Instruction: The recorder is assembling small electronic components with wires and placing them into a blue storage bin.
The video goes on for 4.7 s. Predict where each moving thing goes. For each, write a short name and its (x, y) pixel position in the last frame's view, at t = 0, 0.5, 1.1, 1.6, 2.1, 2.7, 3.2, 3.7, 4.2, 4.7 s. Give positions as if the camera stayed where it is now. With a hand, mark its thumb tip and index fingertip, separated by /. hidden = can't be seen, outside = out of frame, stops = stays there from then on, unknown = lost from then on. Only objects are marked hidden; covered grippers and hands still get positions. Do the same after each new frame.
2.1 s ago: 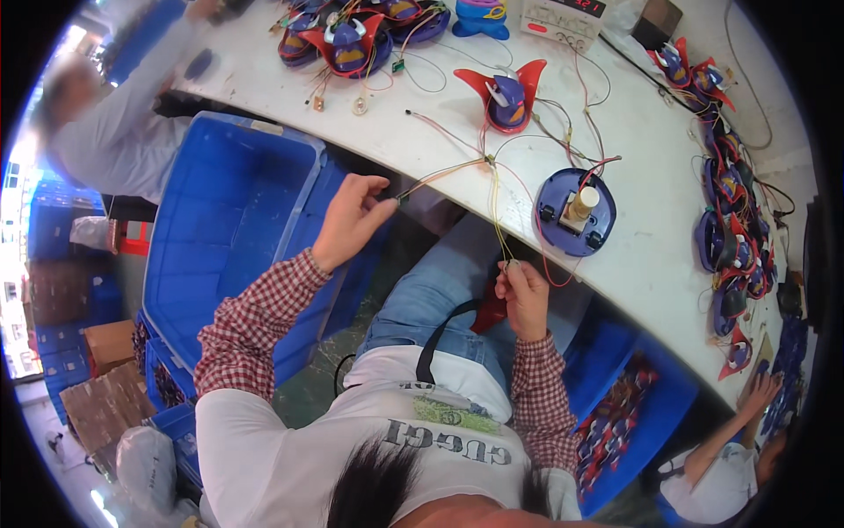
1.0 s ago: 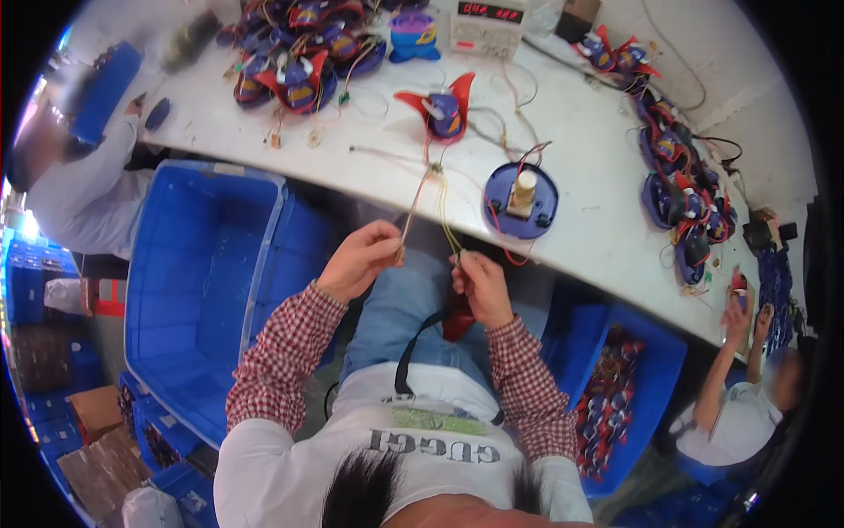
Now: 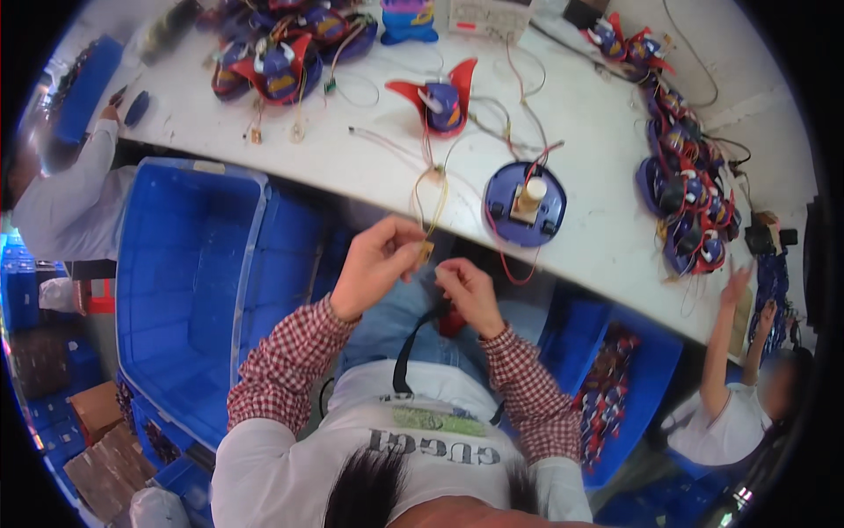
purple toy head with red collar: (442, 103) (442, 103) (442, 103) (442, 103) (442, 103) (457, 95) (446, 75) (521, 180) (149, 222) (248, 228)
round purple toy base: (525, 205) (525, 205) (525, 205) (534, 198) (523, 203) (523, 203) (523, 203) (524, 222) (134, 284) hidden
wire harness with small circuit boards: (437, 172) (437, 170) (435, 171) (435, 171) (435, 171) (434, 163) (479, 176) (359, 201) (234, 239) hidden
wired battery test plug with cream handle: (530, 198) (530, 198) (530, 198) (534, 201) (617, 184) stops
left hand: (417, 249)/(423, 237) (424, 253)/(429, 244) (420, 237)/(416, 207) (519, 246)/(523, 162) (450, 193)/(428, 154) (470, 114)/(442, 96) (446, 85)/(454, 76) (524, 208)/(507, 172) (176, 241)/(167, 180) (246, 228)/(242, 222)
right hand: (442, 272)/(439, 265) (440, 270)/(442, 258) (484, 279)/(492, 262) (514, 206)/(526, 185) (618, 176)/(621, 172) (438, 170)/(441, 154) (494, 183)/(494, 181) (559, 187)/(562, 166) (417, 173)/(402, 120) (435, 257)/(432, 243)

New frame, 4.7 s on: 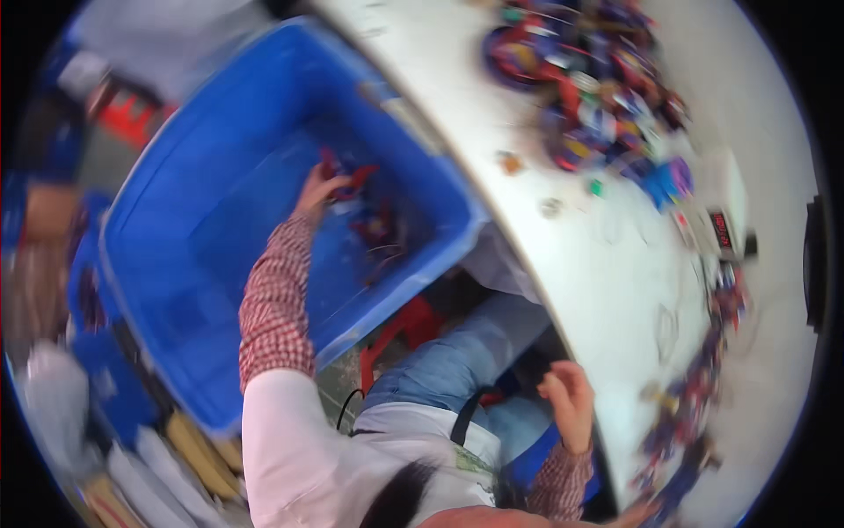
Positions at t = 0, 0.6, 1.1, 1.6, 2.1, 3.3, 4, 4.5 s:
wired battery test plug with cream handle: (659, 400) (659, 400) (659, 400) (659, 400) (659, 400) (659, 400) (659, 400) (660, 379)
purple toy head with red collar: hidden (681, 402) (681, 402) (678, 381) hidden (661, 265) (664, 290) (664, 290)
round purple toy base: hidden (676, 388) (676, 388) (672, 387) (715, 439) (626, 385) (623, 375) (617, 369)
wire harness with small circuit boards: hidden hidden hidden hidden (742, 444) (601, 305) (611, 304) (611, 304)
left hand: (338, 180)/(332, 166) (277, 140)/(264, 133) (673, 416)/(696, 400) (670, 382)/(685, 367) (761, 385)/(782, 379) (619, 232)/(637, 246) (690, 247)/(688, 229) (612, 341)/(613, 324)
right hand: (550, 379)/(552, 364) (646, 430)/(650, 421) (654, 400)/(652, 391) (663, 394)/(662, 387) (698, 447)/(697, 445) (608, 393)/(603, 381) (645, 415)/(657, 407) (665, 385)/(667, 375)

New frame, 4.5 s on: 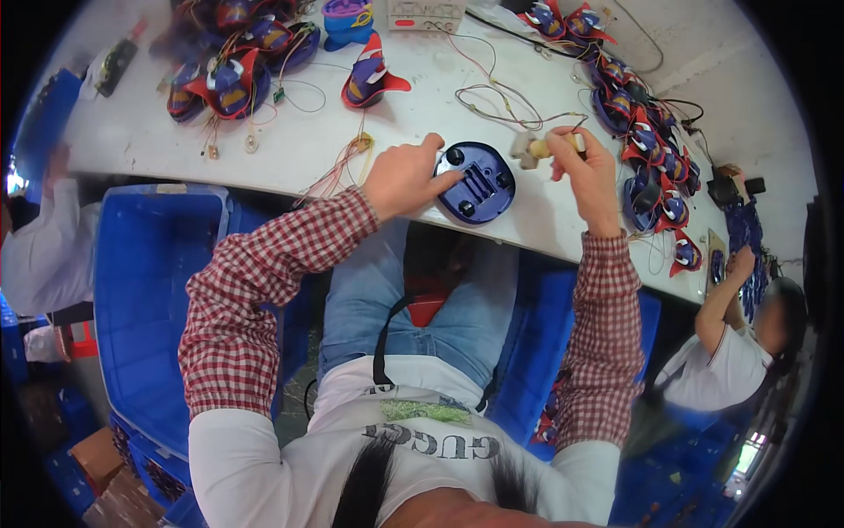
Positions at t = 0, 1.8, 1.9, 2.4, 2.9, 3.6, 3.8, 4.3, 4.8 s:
wired battery test plug with cream handle: (543, 148) (474, 185) stops
left hand: (443, 166)/(433, 153) (444, 151)/(451, 139) (441, 149)/(448, 137) (317, 249)/(315, 234) (319, 221)/(311, 199) (327, 252)/(324, 247) (330, 153)/(332, 131) (364, 152)/(371, 146) (365, 156)/(368, 151)
right hand: (549, 147)/(547, 137) (469, 188)/(477, 174) (467, 187)/(477, 174) (370, 280)/(377, 246) (350, 226)/(342, 225) (364, 238)/(365, 239) stops

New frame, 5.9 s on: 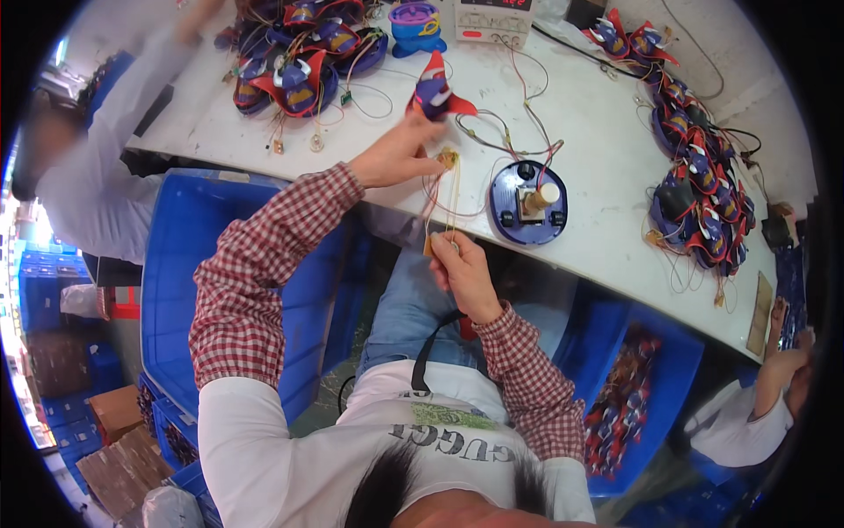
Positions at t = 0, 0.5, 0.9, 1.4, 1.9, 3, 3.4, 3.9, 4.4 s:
wired battery test plug with cream handle: (537, 201) (537, 201) (537, 201) (537, 201) (537, 201) (537, 201) (537, 201) (537, 201) (554, 217)
left hand: (438, 158)/(444, 139) (422, 249)/(423, 243) (422, 241)/(424, 237) (424, 240)/(424, 243) (427, 241)/(425, 244) unknown
right hand: (438, 242)/(431, 248) (446, 231)/(430, 244) (442, 247)/(439, 248) (435, 253)/(438, 247) (437, 260)/(439, 250) (437, 258)/(439, 248) (435, 260)/(438, 248) (525, 264)/(549, 222) (546, 206)/(550, 197)

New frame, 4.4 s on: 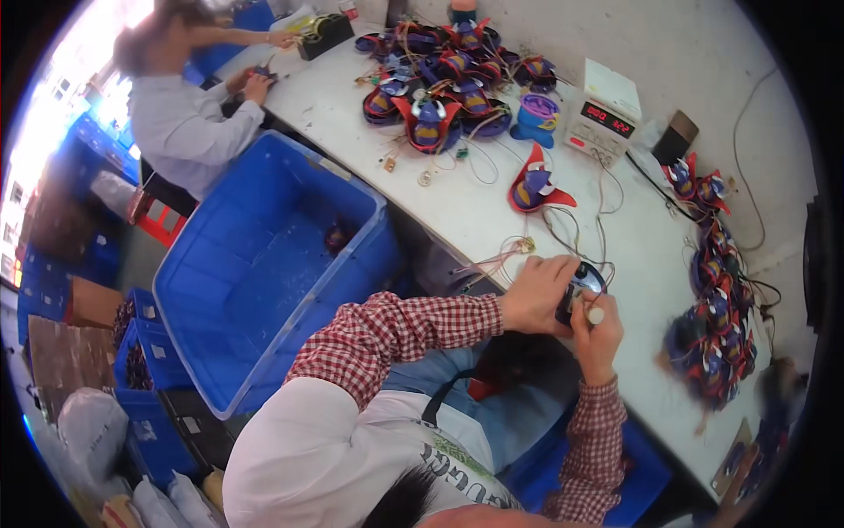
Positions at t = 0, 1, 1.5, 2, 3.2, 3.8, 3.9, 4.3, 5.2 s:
wired battery test plug with cream handle: (588, 309) (637, 290) stops
purple toy head with red collar: (535, 185) (536, 179) (553, 223) (583, 275) (299, 219) (334, 163) (334, 163) hidden hidden
round purple toy base: (580, 292) (578, 283) (578, 283) (567, 300) (311, 245) hidden hidden hidden hidden
wire harness with small circuit boards: (524, 246) (515, 235) (598, 260) (605, 268) hidden hidden hidden hidden hidden
left hand: (565, 324)/(573, 252) (535, 214)/(526, 173) (559, 241)/(554, 212) (563, 297)/(558, 247) (317, 237)/(307, 228) (290, 203)/(276, 193) (321, 189)/(314, 170) (488, 144)/(497, 123) (487, 153)/(489, 146)
right hand: (585, 298)/(590, 292) (516, 239)/(526, 230) (594, 269)/(598, 264) (599, 275)/(613, 256) (458, 250)/(464, 220) (444, 242)/(457, 217) (444, 240)/(457, 216) (441, 232)/(452, 213) (447, 248)/(458, 229)

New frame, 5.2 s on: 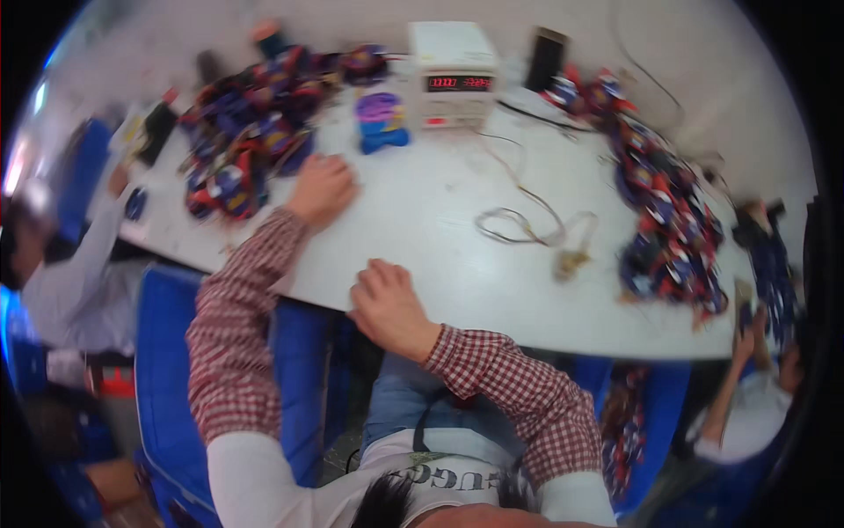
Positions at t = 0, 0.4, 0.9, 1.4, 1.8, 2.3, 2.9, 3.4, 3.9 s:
purple toy head with red collar: hidden (655, 258) (642, 254) (628, 290) (634, 310) (502, 364) (369, 229) (401, 213) (401, 213)
round purple toy base: hidden (640, 276) (640, 276) (619, 302) (623, 310) (646, 347) (493, 271) (506, 272) (506, 272)
wire harness with small circuit boards: hidden hidden (608, 288) (608, 288) (598, 322) (513, 378) (382, 290) stops
left hand: (347, 184)/(346, 175) (459, 250)/(479, 232) (610, 250)/(649, 229) (598, 287)/(629, 260) (606, 299)/(637, 276) (432, 318)/(486, 284) (365, 241)/(371, 201) (412, 196)/(396, 165) (423, 149)/(401, 132)
right hand: (353, 314)/(353, 290) (598, 307)/(610, 284) (651, 259)/(648, 254) (625, 255)/(624, 251) (632, 287)/(633, 274) (665, 314)/(655, 294) (515, 252)/(511, 243) (537, 307)/(538, 298) (565, 241)/(584, 222)

